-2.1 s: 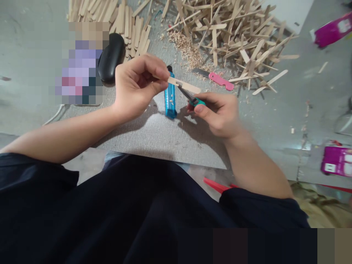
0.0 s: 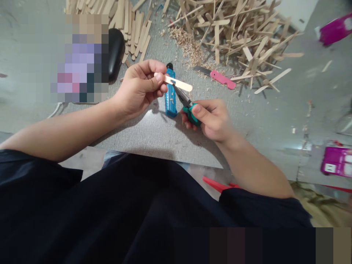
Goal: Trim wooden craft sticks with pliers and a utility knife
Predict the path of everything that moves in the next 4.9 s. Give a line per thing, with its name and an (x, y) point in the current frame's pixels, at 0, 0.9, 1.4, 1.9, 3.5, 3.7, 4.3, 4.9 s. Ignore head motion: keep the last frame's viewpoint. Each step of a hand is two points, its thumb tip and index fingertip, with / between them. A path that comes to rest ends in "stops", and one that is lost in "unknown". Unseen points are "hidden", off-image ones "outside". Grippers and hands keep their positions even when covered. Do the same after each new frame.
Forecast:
slotted wooden craft stick: (178, 83) (163, 80) (180, 91) (178, 92) (177, 91) (176, 92) (187, 75) (183, 85)
teal-handled pliers: (189, 107) (205, 105) hidden hidden hidden hidden (203, 95) (197, 100)
left hand: (167, 75)/(161, 75) (171, 75)/(156, 78) (181, 71)/(168, 78) (183, 67)/(169, 81) (180, 70)/(167, 82) (181, 69)/(167, 83) (180, 89)/(168, 93) (181, 74)/(169, 83)
right hand: (189, 106)/(185, 119) (204, 114)/(193, 115) unknown

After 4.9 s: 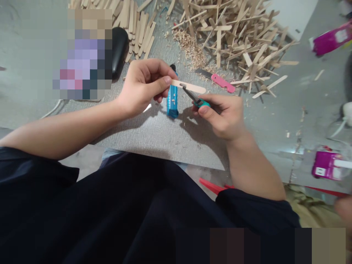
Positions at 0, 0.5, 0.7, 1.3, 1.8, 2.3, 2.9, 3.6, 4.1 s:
slotted wooden craft stick: (187, 87) (188, 84) (192, 79) (182, 70) (173, 55) (174, 45) (165, 55) (168, 102) (172, 84)
teal-handled pliers: (199, 102) (199, 102) (200, 103) (202, 97) (198, 98) (206, 88) (207, 87) (240, 112) (240, 112)
cross of joined wooden craft sticks: (127, 78) (127, 78) (127, 78) (127, 78) (127, 78) (127, 78) (127, 78) (178, 99) (195, 110)
left hand: (186, 76)/(174, 84) (175, 79)/(173, 84) (176, 85)/(174, 95) (173, 81)/(171, 95) (167, 73)/(168, 86) (184, 74)/(173, 83) (147, 82)/(149, 69) (182, 99)/(164, 88) (174, 74)/(157, 97)
right hand: (195, 109)/(190, 106) (195, 107)/(191, 108) (197, 107)/(193, 115) (197, 100)/(195, 102) (186, 104)/(191, 100) (197, 94)/(204, 83) (194, 91)/(210, 81) (190, 114)/(184, 92) (200, 124)/(193, 116)

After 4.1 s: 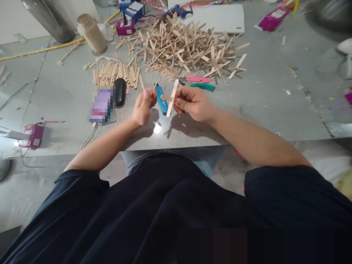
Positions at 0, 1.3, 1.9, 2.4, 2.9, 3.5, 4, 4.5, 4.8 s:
slotted wooden craft stick: (153, 90) (173, 98) (175, 99) (176, 100) (177, 100) (174, 96) (177, 99) stops
cross of joined wooden craft sticks: (173, 98) (182, 96) (183, 96) (186, 97) (176, 104) (173, 100) stops
left hand: (149, 83)/(150, 103) (164, 102)/(165, 105) (167, 104)/(166, 109) (167, 105)/(169, 109) (169, 107)/(172, 110) (166, 105)/(170, 106) (168, 108)/(172, 111) (171, 106)/(171, 111) (171, 104)/(166, 115)
right hand: (172, 101)/(177, 104) (187, 82)/(187, 109) (178, 94)/(178, 89) (181, 95)/(181, 95) (172, 104)/(177, 94) (171, 98)/(173, 106) (173, 110)/(175, 113) (174, 111)/(168, 108) (173, 110)/(167, 107)

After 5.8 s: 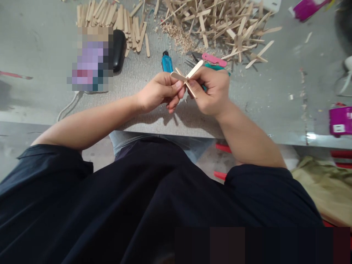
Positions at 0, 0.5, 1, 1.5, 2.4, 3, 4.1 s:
slotted wooden craft stick: (189, 76) (192, 74) (182, 61) (183, 74) (179, 72) (175, 79) hidden
cross of joined wooden craft sticks: (185, 81) (187, 79) (179, 66) (184, 71) (180, 71) (176, 79) hidden
left hand: (190, 80)/(178, 98) (196, 74)/(179, 84) (181, 64)/(173, 70) (177, 66)/(169, 65) (173, 57)/(171, 76) (173, 65)/(173, 76) (162, 59)/(160, 60)
right hand: (185, 82)/(182, 90) (187, 81)/(178, 90) (188, 76)/(185, 73) (187, 70)/(188, 77) (181, 76)/(182, 71) (176, 82)/(172, 85) (237, 7)/(233, 4)

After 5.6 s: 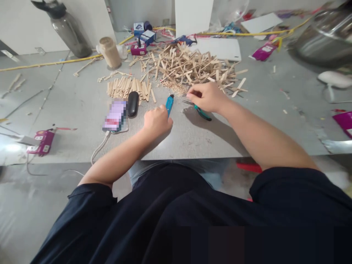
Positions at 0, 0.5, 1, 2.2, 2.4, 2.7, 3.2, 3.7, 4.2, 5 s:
teal-handled pliers: (198, 109) (198, 109) (201, 102) (229, 98) (227, 99) (227, 98) (228, 98) (230, 95) (230, 96) (222, 98)
blue utility knife: (169, 107) (163, 94) (158, 95) (217, 135) (216, 134) (220, 140) stops
plain wooden craft stick: (153, 96) (153, 96) (153, 96) (153, 96) (153, 96) (153, 96) (155, 94) (202, 136) (191, 95) (169, 113)
left hand: (169, 119)/(165, 115) (166, 97)/(164, 98) (163, 104)/(161, 98) (218, 142)/(211, 148) (222, 144)/(212, 149) (190, 109)/(181, 109) (156, 97)/(151, 93) (191, 133)/(190, 135) (182, 97)/(185, 100) (162, 110)/(164, 112)
right hand: (183, 97)/(188, 99) (205, 83)/(209, 90) (195, 104)/(197, 99) (220, 103)/(221, 98) (218, 106)/(218, 101) (218, 105)/(219, 99) (219, 103)/(220, 97) (221, 101)/(221, 94) (221, 101)/(221, 95) (213, 104)/(212, 98)

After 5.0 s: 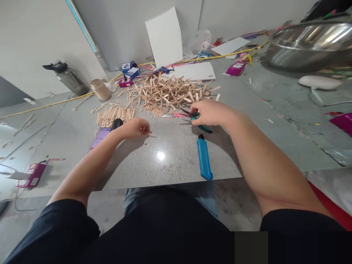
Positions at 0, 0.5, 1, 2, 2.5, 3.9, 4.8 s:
teal-handled pliers: (196, 117) (181, 124) (180, 123) (178, 130) stops
plain wooden craft stick: (151, 136) (148, 118) (150, 138) (151, 142) (152, 137) hidden hidden
left hand: (144, 133)/(147, 135) (142, 116)/(146, 117) (146, 136)/(147, 138) (152, 143)/(155, 146) (151, 133)/(153, 134) (98, 110)/(94, 108) (94, 135)/(94, 133)
right hand: (192, 123)/(191, 117) (182, 130)/(178, 126) (178, 129)/(175, 121) (155, 139)/(157, 140) (157, 136)/(159, 137) (162, 125)/(159, 117) (170, 109)/(171, 98)

